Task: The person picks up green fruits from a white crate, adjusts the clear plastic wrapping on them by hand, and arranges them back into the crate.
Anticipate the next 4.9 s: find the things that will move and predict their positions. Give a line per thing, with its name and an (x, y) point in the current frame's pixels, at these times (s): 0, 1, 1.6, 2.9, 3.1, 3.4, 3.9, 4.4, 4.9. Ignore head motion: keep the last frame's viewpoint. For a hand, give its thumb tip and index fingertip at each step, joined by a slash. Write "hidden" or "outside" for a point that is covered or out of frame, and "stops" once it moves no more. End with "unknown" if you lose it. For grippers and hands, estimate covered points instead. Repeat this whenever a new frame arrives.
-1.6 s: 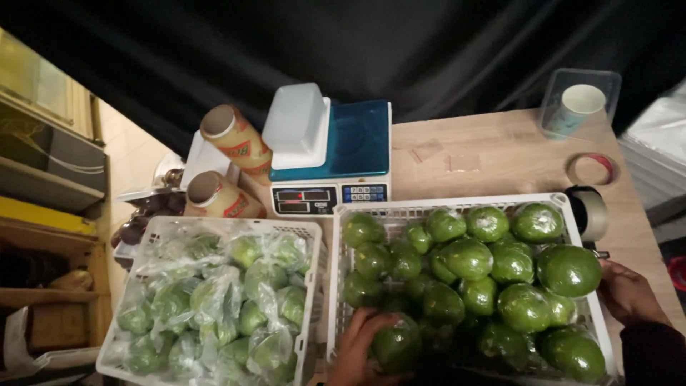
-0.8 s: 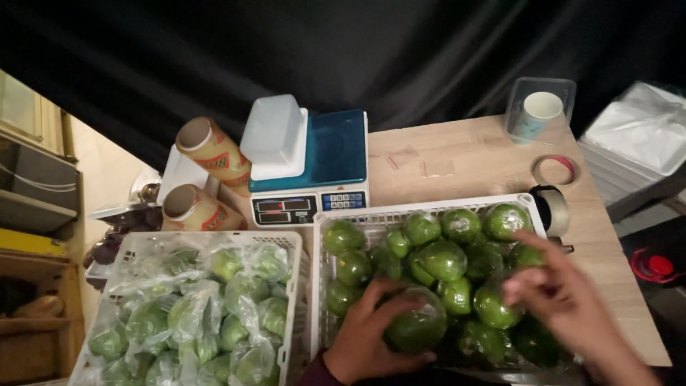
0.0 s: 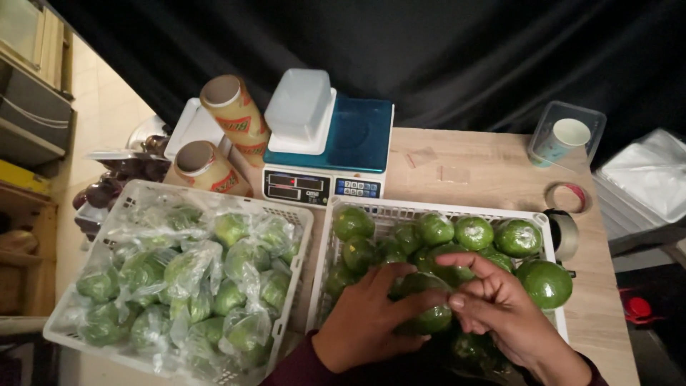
large plastic-wrapped green fruit: (421, 305) (419, 312) (415, 310) (391, 289) (391, 297) (384, 300) (377, 310) (374, 311) (365, 308)
left hand: (425, 338)/(441, 296) (430, 345)/(426, 293) (425, 347)/(407, 262) (376, 279)/(395, 275) (373, 286)/(402, 283) (369, 293)/(396, 287) (361, 302)/(391, 300) (358, 302)/(380, 296) (349, 298)/(372, 293)
right hand: (449, 299)/(436, 262) (440, 310)/(424, 264) (430, 326)/(416, 269) (603, 252)/(601, 251) (575, 270)/(575, 274) (559, 258)/(551, 267) (580, 276)/(568, 269) (560, 274)/(564, 275) (549, 264)/(541, 268)

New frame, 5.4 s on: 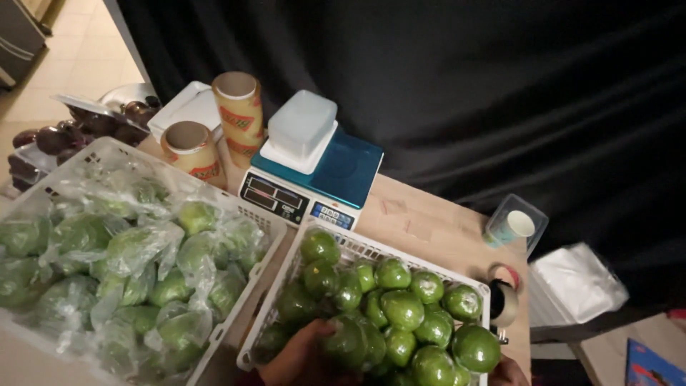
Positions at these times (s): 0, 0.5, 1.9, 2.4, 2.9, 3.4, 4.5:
large plastic-wrapped green fruit: (343, 341) (360, 321) (388, 337) (387, 341) (394, 331) (391, 325) (388, 355)
round plastic-wrapped green fruit: hidden hidden (307, 359) (307, 359) (307, 359) (307, 359) (308, 333)
left hand: (335, 325)/(364, 332) (358, 316)/(368, 298) (391, 330)/(393, 305) (398, 358)/(386, 314) (394, 329)/(390, 305) (380, 328)/(382, 296) (326, 351)/(317, 302)

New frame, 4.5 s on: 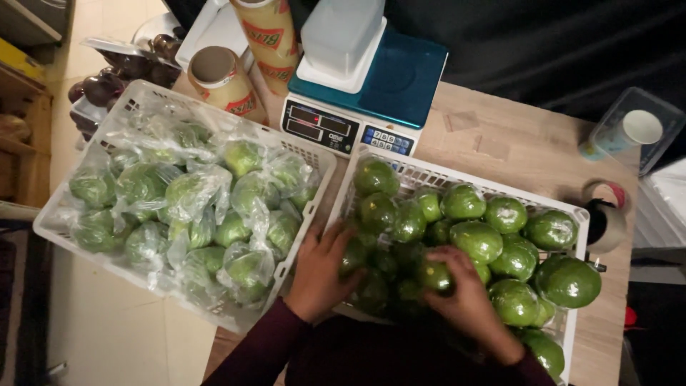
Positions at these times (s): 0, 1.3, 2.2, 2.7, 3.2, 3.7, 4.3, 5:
large plastic-wrapped green fruit: (436, 276) (445, 305) (449, 306) (449, 305) (413, 298) (399, 292) stops
left hand: (367, 273)/(355, 226) (421, 270)/(445, 282) (453, 348)/(464, 273) (453, 340)/(469, 282) (421, 332)/(425, 277) (407, 325)/(410, 271) stops
right hand: (427, 293)/(429, 256) (488, 288)/(482, 291) (471, 282)/(472, 287) (474, 289)/(468, 283) (608, 265)/(594, 267) (600, 251)/(593, 261) (594, 290)/(591, 267) (585, 266)/(579, 268)

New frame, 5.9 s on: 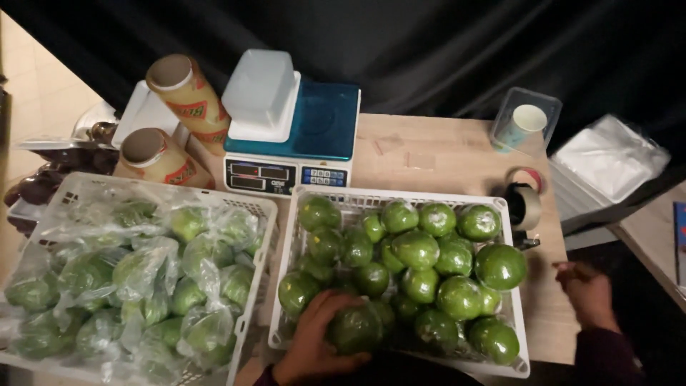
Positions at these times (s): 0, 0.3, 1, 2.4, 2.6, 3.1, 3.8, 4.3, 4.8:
large plastic-wrapped green fruit: (355, 328) (389, 321) (407, 324) (402, 317) (408, 309) (400, 306) (373, 315) (347, 324) (347, 326)
left hand: (369, 358)/(361, 305) (404, 355)/(400, 296) (418, 355)/(425, 307) (418, 345)/(410, 314) (416, 349)/(425, 320) (390, 305)/(398, 281) (368, 313)/(370, 286) (344, 312)/(348, 297) (343, 319)/(347, 304)
right hand: (560, 270)/(554, 267) (529, 256)/(540, 219) (436, 305)/(420, 275) (446, 283)/(407, 267) (435, 309)/(418, 294) (402, 343)/(416, 282) (548, 225)/(538, 228) (529, 232)/(521, 243) (537, 238)/(535, 244)

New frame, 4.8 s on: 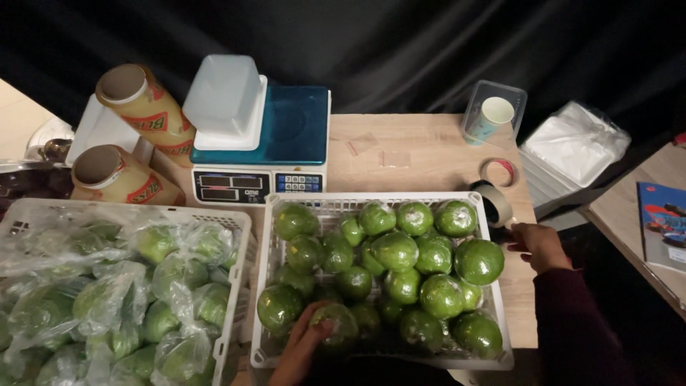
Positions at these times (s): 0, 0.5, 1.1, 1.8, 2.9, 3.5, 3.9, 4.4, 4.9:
large plastic-wrapped green fruit: (332, 328) (331, 330) (331, 330) (331, 326) (360, 296) (355, 306) (354, 305) (348, 314) (318, 329)
left hand: (328, 322)/(331, 305) (326, 319)/(332, 306) (328, 320)/(334, 305) (326, 316)/(331, 302) (367, 299)/(358, 267) (342, 305)/(351, 275) (363, 314)/(348, 278) (345, 323)/(338, 290) (297, 329)/(318, 312)
right hand: (512, 223)/(511, 229) (509, 240)/(503, 240) (496, 245)/(493, 243) (492, 257)/(486, 244) (412, 291)/(410, 251) (375, 314)/(367, 288) (371, 317)/(367, 292) (361, 333)/(370, 296) (336, 359)/(313, 348)

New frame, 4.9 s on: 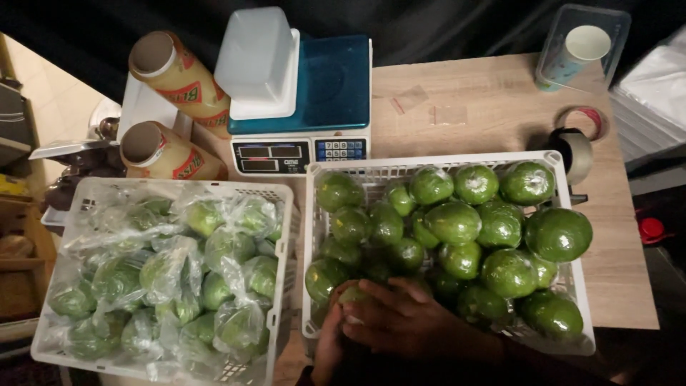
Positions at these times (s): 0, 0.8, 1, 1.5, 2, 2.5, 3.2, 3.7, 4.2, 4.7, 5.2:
large plastic-wrapped green fruit: (356, 306) (296, 310) (293, 308) (299, 308) (301, 307) (303, 306) (307, 307) (308, 306) (311, 307) (303, 312) (300, 313)
oval plastic-wrapped green fruit: (385, 224) (385, 224) (385, 224) (385, 224) (385, 224) (385, 224) (384, 230) (383, 229) (380, 230) (388, 229) (373, 234)
wrapped green fruit with yellow spot: (350, 225) (350, 225) (350, 225) (350, 225) (350, 225) (350, 225) (350, 225) (350, 225) (347, 233) (332, 232) (333, 235)
left hand: (335, 303)/(355, 285) (265, 313)/(290, 280) (264, 312)/(288, 279) (271, 310)/(294, 278) (273, 310)/(295, 279) (274, 311)/(296, 279) (280, 309)/(300, 279) (282, 310)/(302, 279) (284, 308)/(304, 279) (276, 313)/(296, 280) (274, 314)/(296, 282)
right hand: (374, 340)/(350, 328) (472, 302)/(458, 288) (471, 307)/(460, 297) (419, 284)/(413, 249) (418, 289)/(411, 246) (417, 289)/(410, 248) (388, 254)/(378, 212) (386, 254)/(375, 212) (353, 258)/(359, 209) (322, 251)/(337, 210) (374, 255)/(356, 209)

